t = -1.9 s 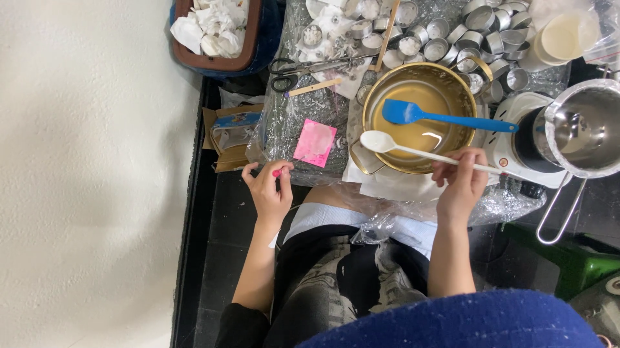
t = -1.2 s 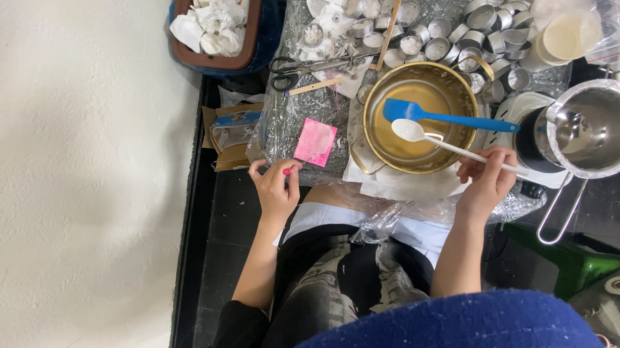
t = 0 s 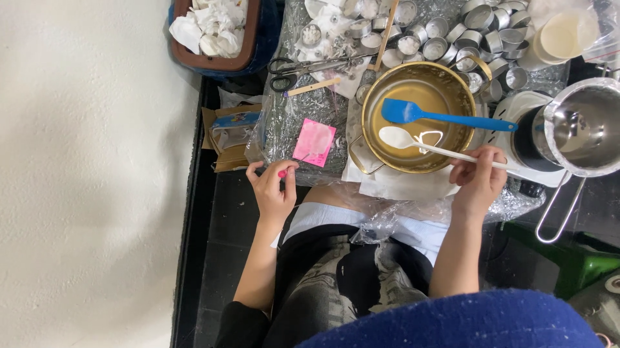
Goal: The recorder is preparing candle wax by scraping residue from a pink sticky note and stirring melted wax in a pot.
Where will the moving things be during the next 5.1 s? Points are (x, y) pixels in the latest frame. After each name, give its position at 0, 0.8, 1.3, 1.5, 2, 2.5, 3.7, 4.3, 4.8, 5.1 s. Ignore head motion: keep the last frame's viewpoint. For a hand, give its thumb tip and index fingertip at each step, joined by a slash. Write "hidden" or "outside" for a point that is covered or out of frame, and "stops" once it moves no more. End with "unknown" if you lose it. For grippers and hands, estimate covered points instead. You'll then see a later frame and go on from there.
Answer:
white long-handled plastic spoon: (442, 151) (367, 151) (362, 150) (363, 151) (385, 146) (396, 147) (440, 147) stops
thin metal tool with pink handle: (288, 170) (284, 173) (281, 174) (285, 175) (290, 176) (296, 175) (298, 173) (293, 172) (292, 171) (301, 169)
right hand: (493, 150)/(476, 157) (391, 138)/(384, 145) (376, 139)/(374, 144) (378, 140)/(376, 145) (414, 140)/(403, 145) (430, 139)/(419, 145) (487, 145)/(470, 151) stops

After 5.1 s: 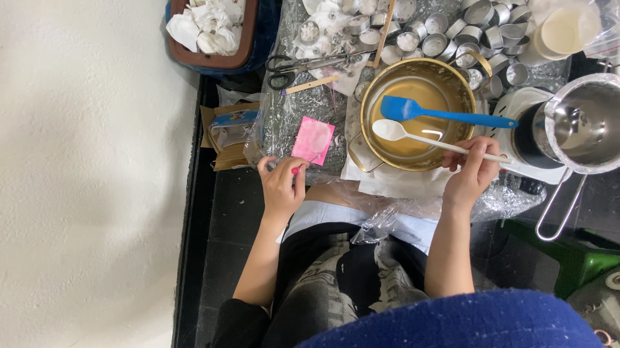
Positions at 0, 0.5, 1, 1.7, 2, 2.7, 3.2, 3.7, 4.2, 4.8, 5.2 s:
white long-handled plastic spoon: (439, 144) (439, 144) (446, 144) (442, 145) (441, 145) (441, 145) (441, 146) (442, 147) (438, 153) (445, 128) (445, 128)
thin metal tool with pink handle: (299, 167) (297, 168) (297, 169) (292, 169) (291, 170) (284, 170) (281, 171) (285, 168) (274, 168) (270, 167) (340, 147)
left hand: (302, 164)/(304, 165) (300, 163)/(302, 165) (301, 165)/(303, 166) (296, 165)/(297, 166) (296, 167)/(298, 168) (289, 165)/(292, 167) (285, 165)/(288, 167) (288, 164)/(291, 165) (279, 162)/(280, 162) (275, 162)/(275, 157) (334, 155)/(335, 148)
right hand: (484, 143)/(469, 148) (483, 143)/(467, 148) (485, 143)/(473, 148) (480, 143)/(467, 148) (479, 141)/(466, 147) (479, 142)/(466, 148) (479, 143)/(467, 149) (480, 145)/(467, 150) (474, 150)/(469, 156) (472, 183)/(498, 179) (393, 166)/(400, 152)

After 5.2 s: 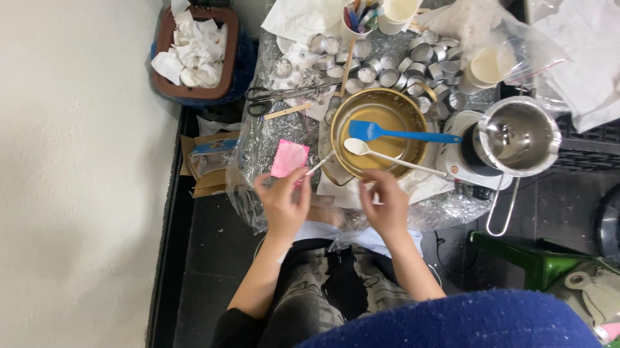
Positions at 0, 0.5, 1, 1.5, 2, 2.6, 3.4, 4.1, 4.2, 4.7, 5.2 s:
thin metal tool with pink handle: (312, 170) (369, 160) (406, 173) (433, 174) (430, 168) (434, 175) (427, 168) (389, 174) (388, 175) (390, 172) (395, 173)
pink square sticky note with wax: (290, 159) (290, 159) (290, 159) (290, 159) (290, 159) (290, 159) (290, 159) (290, 159) (290, 159) (290, 159) (301, 154)
left hand: (307, 178)/(308, 172) (361, 169)/(360, 162) (380, 179)/(382, 163) (366, 172)/(365, 169) (369, 173)/(368, 166) (368, 175)/(368, 168) (371, 179)/(369, 173) (303, 145)/(297, 121) (301, 136)/(300, 119) (305, 127)/(305, 124) (305, 140)/(304, 137)
right hand: (362, 185)/(366, 172) (371, 173)/(370, 158) (409, 165)/(417, 164) (429, 177)/(429, 169) (441, 178)/(437, 170) (440, 179)/(437, 173) (430, 174)/(429, 166) (392, 179)/(391, 175) (393, 181)/(392, 175) (394, 178)/(395, 173) (399, 176)/(398, 172)

